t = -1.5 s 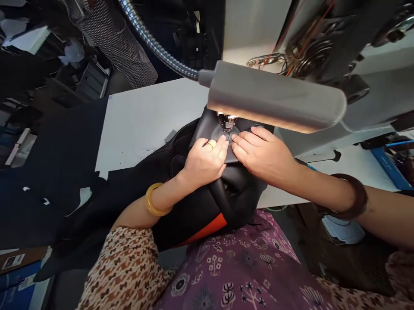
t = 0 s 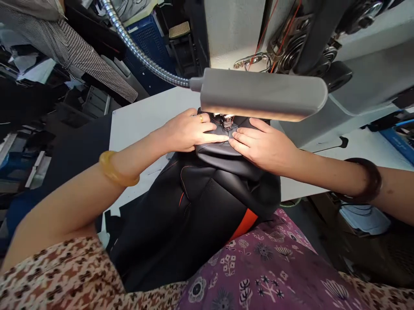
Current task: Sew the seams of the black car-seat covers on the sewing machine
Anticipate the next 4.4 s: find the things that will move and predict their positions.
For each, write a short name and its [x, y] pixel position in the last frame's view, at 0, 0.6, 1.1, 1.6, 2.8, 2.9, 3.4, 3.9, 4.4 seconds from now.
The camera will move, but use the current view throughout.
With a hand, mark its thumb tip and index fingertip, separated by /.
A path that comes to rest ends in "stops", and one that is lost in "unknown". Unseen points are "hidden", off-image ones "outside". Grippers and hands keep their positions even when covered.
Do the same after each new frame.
black car-seat cover with orange stripe: [210, 198] [211, 196] [212, 200] [215, 198] [217, 198] [218, 199] [217, 200] [220, 204] [221, 208]
left hand: [199, 138]/[222, 137] [211, 141]/[226, 139] [216, 140]/[225, 136] [217, 141]/[225, 135] [215, 141]/[216, 132] [215, 140]/[217, 132] [218, 143]/[218, 132] [216, 148]/[222, 135] [220, 152]/[224, 144]

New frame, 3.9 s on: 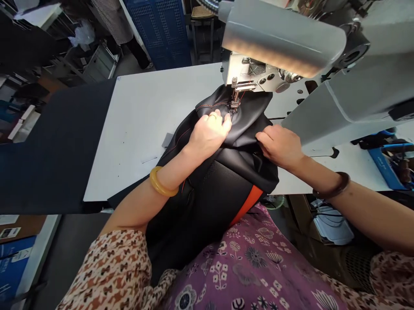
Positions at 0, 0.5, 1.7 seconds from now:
black car-seat cover with orange stripe: [210, 183] [211, 184] [217, 177]
left hand: [219, 126]/[227, 116] [222, 131]/[227, 125] [226, 125]/[229, 118]
right hand: [260, 140]/[260, 143] [233, 144]/[238, 132] [252, 129]/[244, 129]

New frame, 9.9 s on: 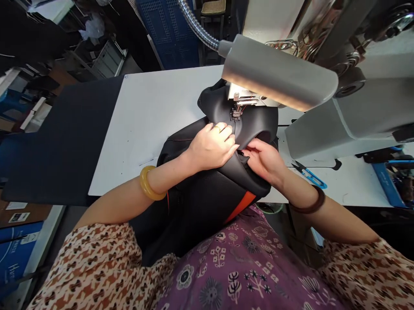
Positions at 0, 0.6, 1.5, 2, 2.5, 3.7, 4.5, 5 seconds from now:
black car-seat cover with orange stripe: [210, 179] [211, 180] [210, 175] stops
left hand: [239, 148]/[233, 138] [244, 157]/[228, 144] [241, 145]/[224, 140] [244, 137]/[226, 133] stops
right hand: [244, 144]/[242, 144] [247, 143]/[243, 146] [255, 128]/[244, 132] unknown

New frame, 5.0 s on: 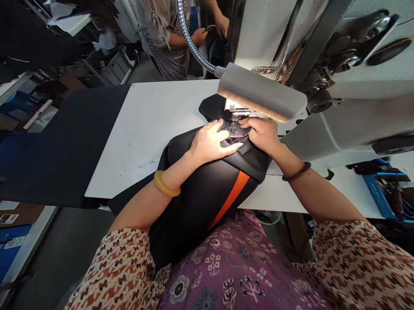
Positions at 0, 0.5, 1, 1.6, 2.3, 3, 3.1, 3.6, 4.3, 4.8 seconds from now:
black car-seat cover with orange stripe: [207, 177] [205, 174] [194, 153] [221, 141] [215, 142] [228, 148] [230, 146] [233, 147] [232, 155] [231, 154]
left hand: [239, 144]/[226, 138] [241, 176]/[239, 161] [176, 159]/[185, 140] [190, 131]/[199, 119] [200, 127]/[195, 123] [211, 120]/[211, 129] [215, 119]/[215, 128] [223, 122]/[220, 131] [224, 138]/[224, 137] [221, 142]/[225, 141]
right hand: [251, 127]/[238, 125] [251, 127]/[238, 125] [255, 135]/[243, 131] [222, 157]/[228, 149] [219, 142]/[226, 145] [236, 140]/[241, 135] [238, 137]/[245, 133] [238, 142]/[250, 131] [228, 147]/[229, 145] [226, 147]/[230, 144]

